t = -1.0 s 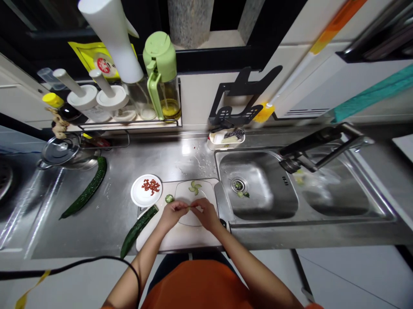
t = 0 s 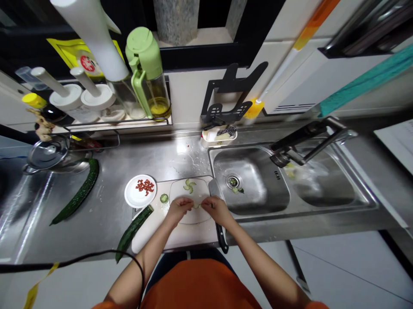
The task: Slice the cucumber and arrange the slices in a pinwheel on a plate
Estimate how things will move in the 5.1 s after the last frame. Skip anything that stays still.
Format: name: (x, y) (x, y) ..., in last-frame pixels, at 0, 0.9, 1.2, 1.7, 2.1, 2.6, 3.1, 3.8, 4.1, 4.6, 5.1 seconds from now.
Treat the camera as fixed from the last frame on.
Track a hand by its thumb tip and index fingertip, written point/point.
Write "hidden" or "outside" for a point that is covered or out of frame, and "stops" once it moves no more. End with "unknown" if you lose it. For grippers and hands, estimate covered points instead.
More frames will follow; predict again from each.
thin cucumber slice: (197, 205) (201, 198) stops
left hand: (194, 203)/(193, 203) (196, 200)/(198, 199) (198, 201)/(200, 200) (198, 201)/(201, 200) (198, 201)/(201, 200) (168, 200)/(169, 195) (164, 200)/(163, 196) (163, 199)/(162, 196) (164, 200)/(166, 193) (164, 199)/(166, 193) (162, 198)/(165, 198)
right hand: (203, 204)/(202, 207) (206, 195)/(206, 195) (208, 198)/(206, 195) (212, 210)/(208, 198) (213, 210)/(208, 197) (207, 209)/(205, 199) (203, 212)/(201, 203) (203, 214)/(200, 206) stops

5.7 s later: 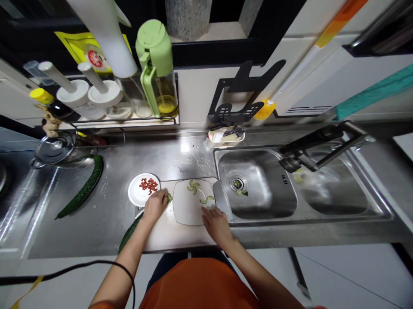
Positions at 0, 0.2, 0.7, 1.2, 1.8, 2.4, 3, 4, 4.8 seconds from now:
thin cucumber slice: (169, 197) (169, 198) (177, 200) (188, 205) (200, 209) (207, 202) stops
left hand: (165, 197)/(167, 196) (164, 197)/(166, 196) (176, 201)/(176, 198) (188, 201)/(187, 203) (199, 209)/(198, 205) (203, 201)/(205, 201) (203, 198)/(206, 197) (204, 196)/(205, 198) (166, 200)/(166, 193)
right hand: (205, 216)/(202, 208) (203, 215)/(200, 208) (192, 206)/(189, 201) (191, 208)/(190, 209) (203, 212)/(202, 212) (213, 207)/(208, 207) (212, 203)/(210, 204) (212, 204)/(209, 204) (208, 213)/(205, 214)

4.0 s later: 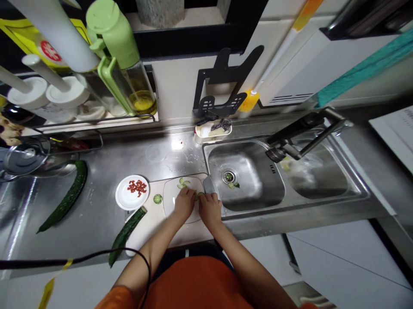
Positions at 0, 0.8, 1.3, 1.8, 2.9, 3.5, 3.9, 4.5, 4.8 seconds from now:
thin cucumber slice: hidden hidden hidden (158, 199) (179, 207) (184, 208) (185, 212) stops
left hand: (194, 193)/(195, 195) (155, 201)/(155, 194) (155, 200)/(154, 195) (155, 201)/(157, 201) (177, 201)/(177, 206) (182, 205)/(182, 204) (181, 210)/(183, 211) (182, 210)/(183, 206) (182, 210)/(183, 210)
right hand: (202, 200)/(200, 200) (198, 210)/(196, 210) (195, 215)/(193, 215) (193, 215)/(190, 215) (183, 208)/(181, 209) (189, 211)/(187, 210) (191, 212)/(189, 214) (190, 215)/(189, 215) (190, 218)/(187, 219)

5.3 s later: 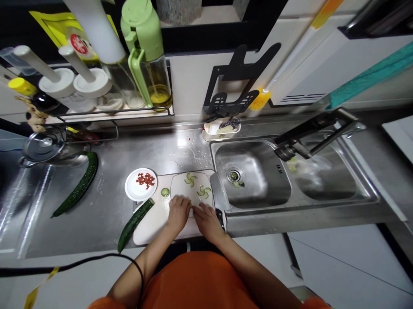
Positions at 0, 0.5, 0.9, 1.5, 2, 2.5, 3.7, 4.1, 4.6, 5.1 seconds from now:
thin cucumber slice: hidden hidden hidden hidden hidden (166, 192) (184, 201) (189, 203) stops
left hand: (189, 205)/(189, 204) (189, 205)/(189, 204) (189, 205)/(189, 205) (173, 198)/(173, 196) (165, 196)/(162, 193) (164, 195)/(164, 193) (183, 197)/(185, 201) (188, 200)/(187, 197) (186, 204)/(186, 203) (186, 209)/(190, 209)
right hand: (197, 217)/(191, 213) (197, 215)/(194, 216) (197, 215)/(192, 215) (200, 214)/(193, 209) (199, 214)/(192, 211) (199, 214)/(193, 212) (189, 201)/(188, 202) (191, 202)/(190, 204) (194, 202)/(191, 204) (195, 202)/(194, 206)

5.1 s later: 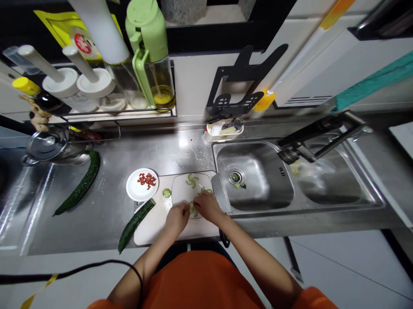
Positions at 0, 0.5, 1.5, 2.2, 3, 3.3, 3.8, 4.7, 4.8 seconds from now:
thin cucumber slice: hidden hidden hidden hidden (168, 192) (168, 192) (182, 202) stops
left hand: (187, 210)/(191, 210) (187, 210)/(191, 211) (180, 206)/(184, 207) (166, 194)/(164, 189) (166, 194)/(166, 193) (166, 195)/(166, 195) (182, 202)/(180, 201) (181, 197)/(180, 195) (180, 197)/(178, 195)
right hand: (196, 204)/(195, 207) (195, 204)/(196, 207) (197, 206)/(197, 208) (199, 209)/(200, 212) (201, 211)/(200, 213) (200, 210)/(199, 213) (186, 202)/(184, 201) (188, 200)/(187, 203) (189, 198)/(187, 201)

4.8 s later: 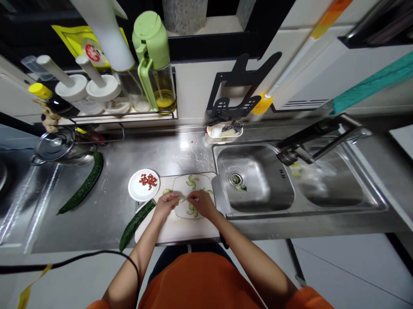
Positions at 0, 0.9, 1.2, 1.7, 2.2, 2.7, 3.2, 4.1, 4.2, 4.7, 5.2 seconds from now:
thin cucumber slice: hidden hidden hidden hidden hidden hidden (169, 194) (176, 198) (177, 202) (178, 202) (181, 201)
left hand: (181, 197)/(179, 196) (172, 196)/(174, 196) (172, 196)/(174, 195) (172, 196)/(173, 195) (165, 194)/(165, 191) (167, 195)/(165, 192) (167, 194)/(166, 194) (177, 204)/(180, 197) (177, 203)/(180, 197) (176, 204)/(177, 200) (179, 201)/(179, 205)
right hand: (189, 199)/(187, 201) (184, 191)/(184, 192) (183, 196)/(181, 194) (184, 201)/(179, 195) (187, 201)/(184, 196) (189, 207)/(186, 202) (190, 208)/(187, 203) (185, 203)/(183, 193) (185, 203)/(183, 194) (185, 204)/(182, 195) (184, 203)/(184, 205)

